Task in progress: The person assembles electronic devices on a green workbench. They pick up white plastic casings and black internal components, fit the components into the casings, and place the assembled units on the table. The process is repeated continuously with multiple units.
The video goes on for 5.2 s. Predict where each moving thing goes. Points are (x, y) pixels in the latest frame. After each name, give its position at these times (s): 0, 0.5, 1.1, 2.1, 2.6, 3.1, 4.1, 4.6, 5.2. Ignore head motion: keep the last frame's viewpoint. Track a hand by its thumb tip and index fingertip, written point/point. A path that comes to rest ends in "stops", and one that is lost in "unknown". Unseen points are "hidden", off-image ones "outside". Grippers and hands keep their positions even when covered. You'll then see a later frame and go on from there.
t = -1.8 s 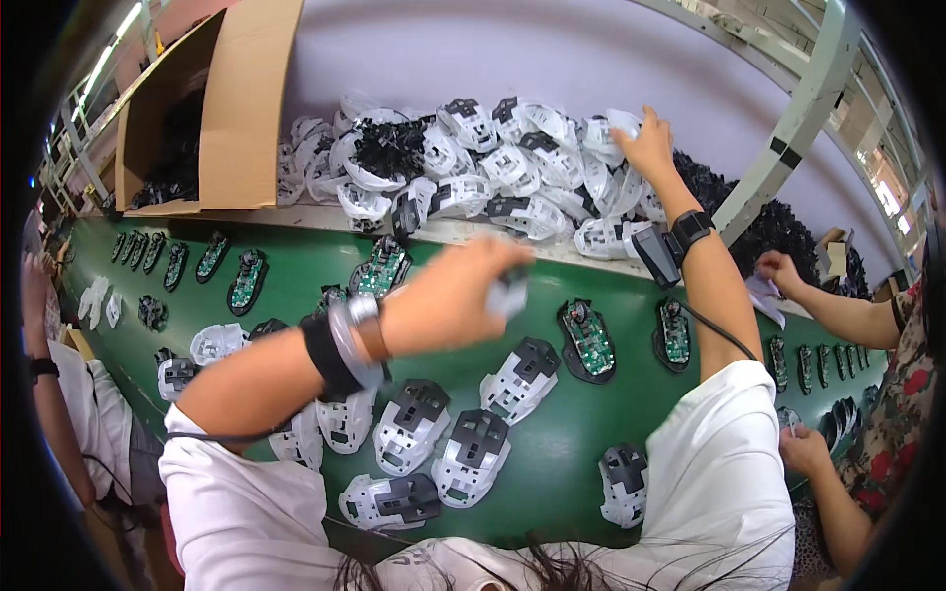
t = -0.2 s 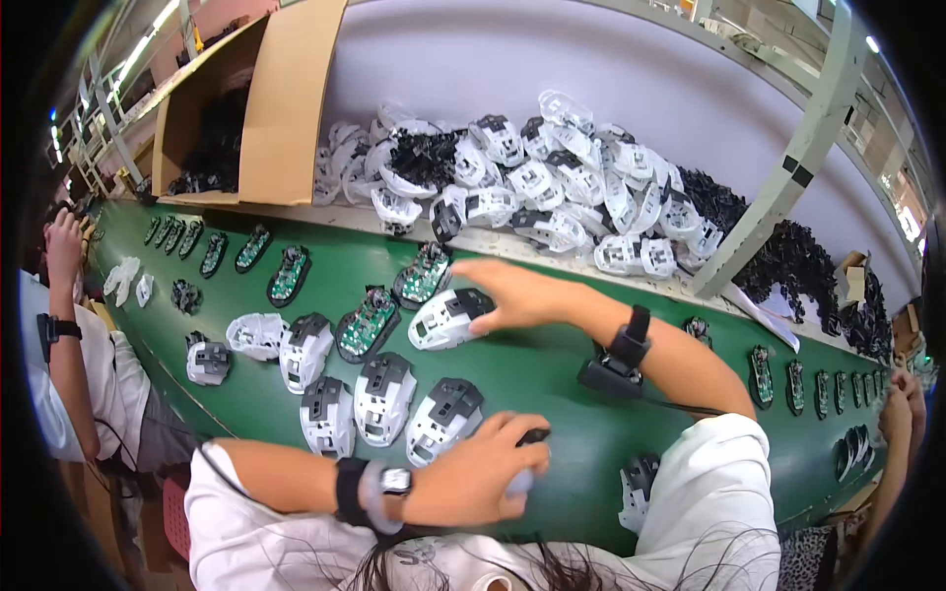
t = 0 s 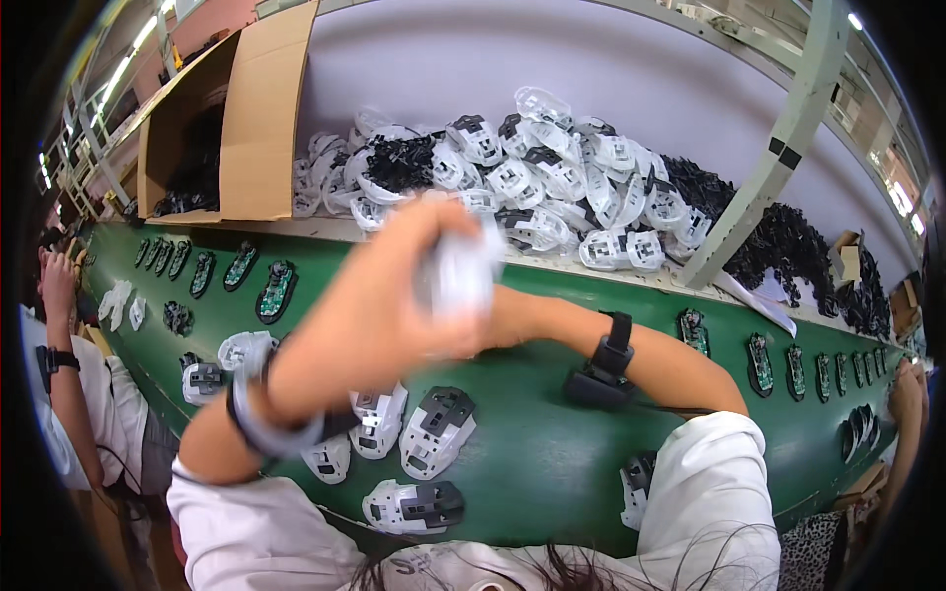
white mouse casing: (475, 254) (571, 125) (540, 131) (540, 131) hidden hidden hidden hidden hidden
white mouse casing: (458, 272) (494, 125) hidden hidden hidden hidden hidden hidden hidden
white mouse casing: (438, 431) (438, 431) (462, 328) hidden hidden hidden hidden hidden hidden
white mouse casing: (414, 507) (414, 507) (414, 507) (413, 513) (507, 101) hidden hidden hidden hidden
white mouse casing: (310, 379) (310, 379) (310, 379) (310, 379) (310, 379) (310, 379) (279, 365) (389, 397) (394, 402)
white mouse casing: (327, 449) (327, 449) (327, 449) (327, 449) (347, 451) (289, 426) (264, 439) (251, 446) (251, 446)
small black plastic insert: hidden hidden hidden hidden hidden (397, 153) (498, 400) (460, 404) (401, 409)
left hand: (474, 317)/(470, 234) (519, 103)/(488, 80) (400, 470)/(395, 422) (492, 268)/(503, 179) (386, 491)/(375, 441) (315, 473)/(319, 439) (240, 373)/(284, 350) (347, 386)/(379, 359) (355, 397)/(380, 363)
right hand: (460, 357)/(442, 315) (568, 123)/(592, 96) (501, 357)/(491, 303) (456, 529)/(406, 517) (531, 115)/(523, 73) (392, 160)/(396, 148) (503, 406)/(478, 385) (517, 438)/(485, 413) (407, 408)/(425, 394)

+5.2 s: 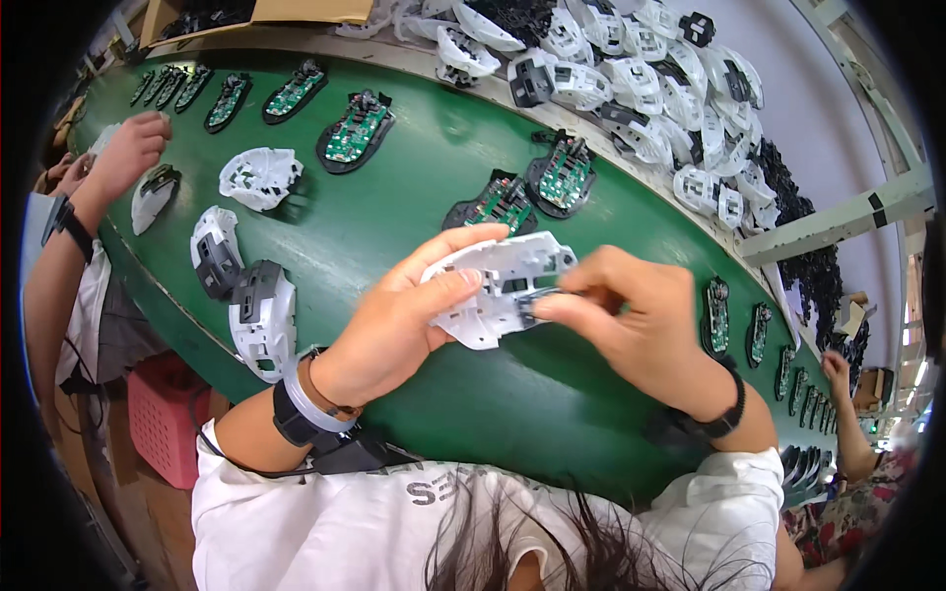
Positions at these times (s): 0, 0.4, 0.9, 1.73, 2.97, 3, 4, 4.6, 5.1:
white mouse casing: (495, 287) (478, 289) (455, 290) (586, 459) stops
white mouse casing: (260, 177) (260, 177) (260, 177) (260, 177) (446, 331) (443, 332) (470, 287) (456, 306) (449, 308)
small black plastic insert: (534, 303) (496, 288) (462, 290) hidden hidden hidden hidden hidden hidden
small black plastic insert: hidden hidden hidden (568, 147) hidden hidden (483, 281) (467, 297) (451, 303)
left hand: (481, 274)/(502, 234) (491, 317)/(497, 236) (471, 308)/(490, 248) (453, 385)/(509, 303) (440, 323)/(437, 255) (438, 322)/(429, 259) (460, 292)/(479, 219) (467, 324)/(478, 245) (469, 319)/(480, 260)
right hand: (547, 304)/(572, 292) (519, 308)/(538, 289) (499, 338)/(479, 313) (573, 152)/(574, 137) (585, 333)/(559, 307) (585, 343)/(561, 313) (518, 293)/(524, 273) (505, 320)/(510, 300) (487, 349)/(472, 325)

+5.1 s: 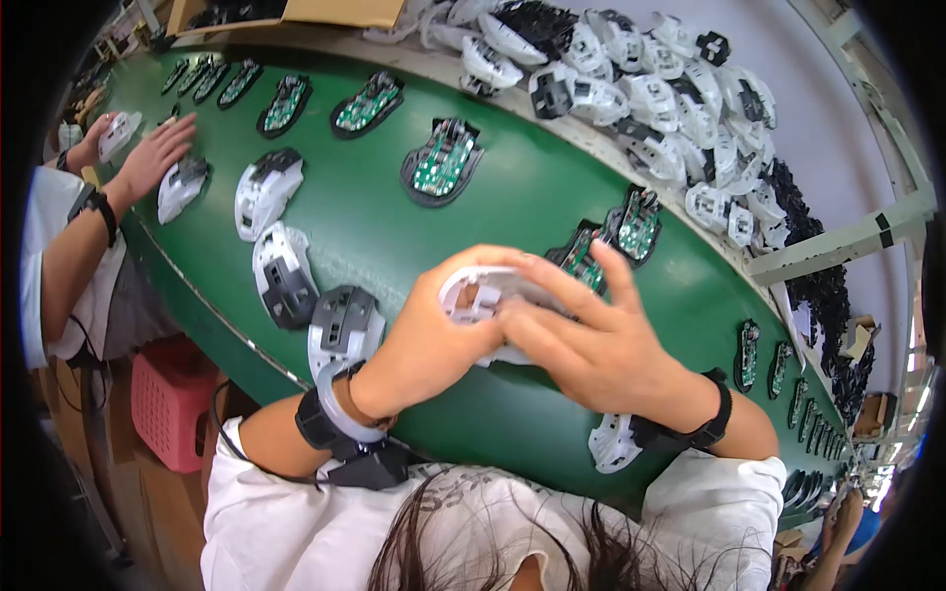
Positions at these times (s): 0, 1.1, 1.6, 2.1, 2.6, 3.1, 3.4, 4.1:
white mouse casing: (503, 307) (547, 433) stops
white mouse casing: (346, 334) (345, 325) (325, 276) (452, 258) (448, 237) (429, 246) (437, 253) (424, 255)
small black plastic insert: hidden hidden (615, 122) (512, 233) (465, 256) (464, 248) (472, 255) (437, 261)
left hand: (518, 317)/(529, 269) (355, 359)/(363, 297) (326, 293)/(331, 209) (465, 273)/(479, 224) (439, 217)/(478, 196) (457, 269)/(466, 196) (457, 278)/(475, 207) (437, 277)/(471, 218)
right hand: (531, 345)/(520, 323) (574, 36)/(569, 31) (631, 151)/(634, 141) (515, 252)/(517, 214) (500, 272)/(498, 247) (500, 264)/(500, 240) (508, 270)/(512, 248) (478, 282)/(469, 258)

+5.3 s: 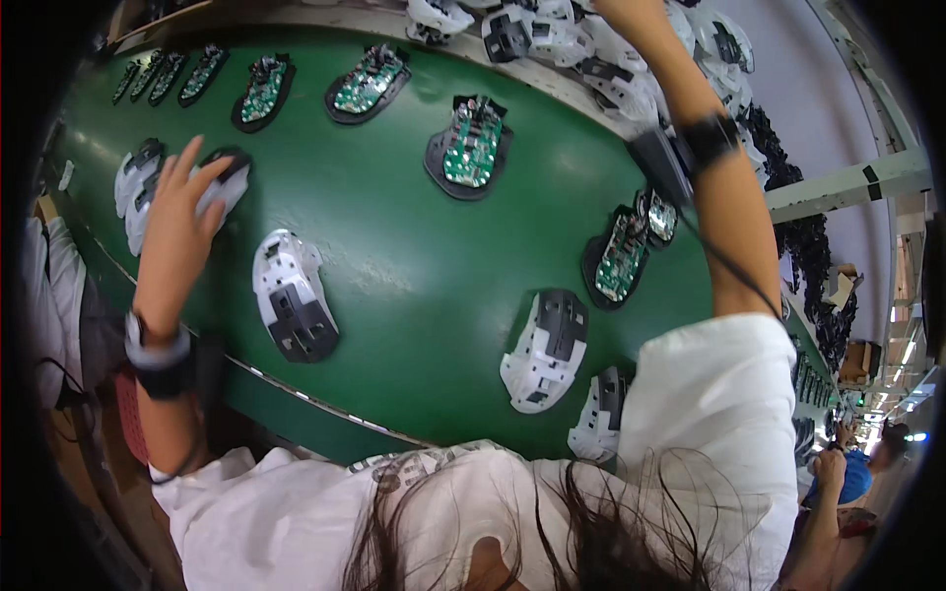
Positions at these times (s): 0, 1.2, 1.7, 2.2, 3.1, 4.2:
white mouse casing: (294, 294) (315, 291) (413, 254) (427, 252) (425, 236) (422, 272)
white mouse casing: (222, 180) (190, 204) stops
small black plastic insert: hidden (561, 159) (551, 192) (584, 241) (442, 243) (459, 272)
left hand: (214, 199)/(224, 151) (278, 283)/(345, 211) (362, 299)/(361, 245) (406, 265)/(396, 204) (429, 261)/(448, 169) (424, 294)/(447, 232)
right hand: outside (582, 162)/(582, 147) (578, 202)/(582, 187) (608, 260)/(619, 241) (474, 263)/(477, 230) (543, 294)/(511, 264)

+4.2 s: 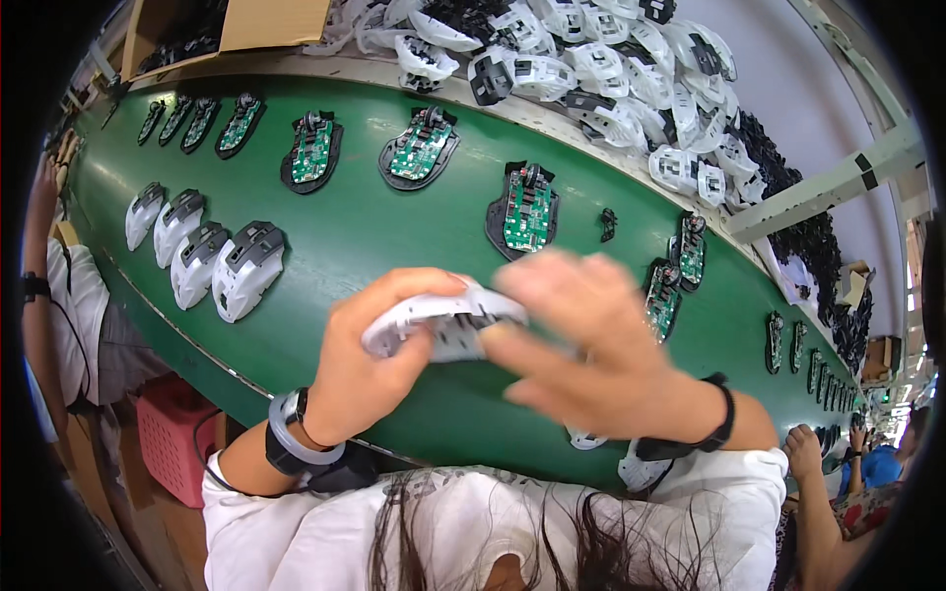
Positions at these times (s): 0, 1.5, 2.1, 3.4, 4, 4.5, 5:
white mouse casing: (443, 325) (509, 407) (509, 407) hidden hidden hidden hidden
white mouse casing: (247, 270) (434, 288) (415, 298) (486, 329) (578, 449) (610, 439) (610, 439)
white mouse casing: (200, 263) (200, 263) (200, 263) (200, 263) (200, 263) (275, 292) (480, 268)
small black plastic insert: (608, 223) (466, 291) (449, 296) (510, 327) hidden hidden hidden
small black plastic insert: hidden hidden hidden hidden hidden (552, 32) (523, 290)
left hand: (447, 338)/(464, 286) (438, 296)/(450, 233) (448, 314)/(447, 244) (483, 333)/(487, 284) (556, 449)/(620, 385) (283, 332)/(268, 276) (397, 248)/(471, 240)
right hand: (548, 334)/(518, 312) (496, 304)/(508, 290) (483, 304)/(499, 283) (522, 348)/(491, 324) (570, 72)/(568, 55) (552, 40)/(555, 25) (533, 287)/(523, 247)

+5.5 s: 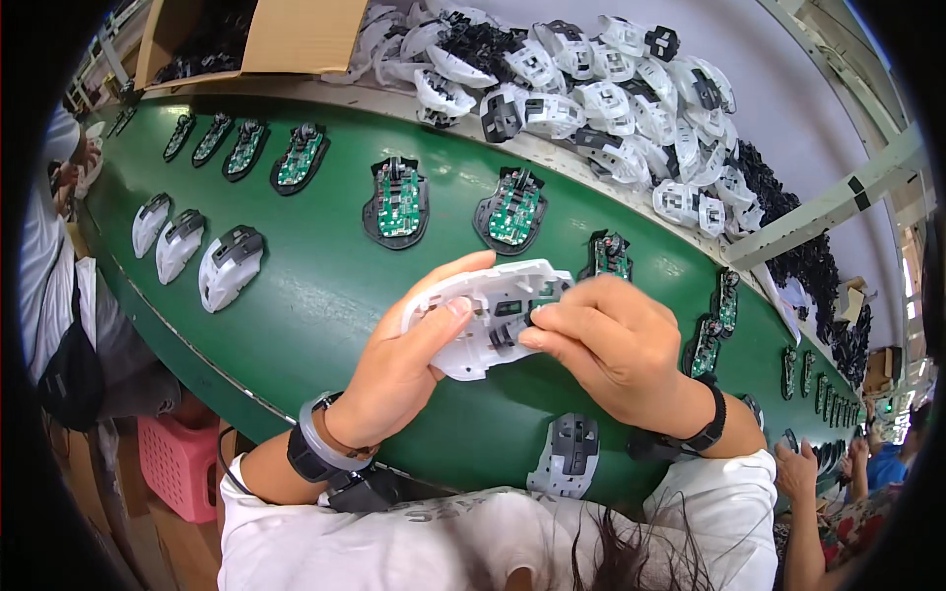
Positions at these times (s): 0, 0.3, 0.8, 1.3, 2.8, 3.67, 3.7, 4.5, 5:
white mouse casing: (485, 318) (481, 325) (459, 323) (466, 333) (559, 461) stops
white mouse casing: (231, 267) (231, 267) (231, 267) (231, 267) (231, 267) (430, 281) (422, 284) (489, 356) (479, 355)
small black plastic insert: (532, 318) (499, 321) (470, 324) (479, 326) hidden hidden hidden hidden hidden
small black plastic insert: hidden hidden hidden hidden hidden (498, 54) (503, 53) (491, 287) (545, 287)
left hand: (469, 304)/(495, 262) (482, 341)/(488, 263) (473, 344)/(485, 275) (461, 344)/(486, 282) (267, 316)/(267, 241) (370, 285)/(429, 273) (373, 293)/(428, 274) (465, 380)/(510, 309) (469, 369)/(505, 298)
right hand: (535, 339)/(550, 321) (521, 343)/(532, 318) (500, 347)/(517, 336) (519, 351)/(496, 317) (477, 78)/(476, 67) (504, 59)/(504, 53) (508, 55)/(510, 51) (548, 269)/(529, 254) (565, 298)/(567, 269)

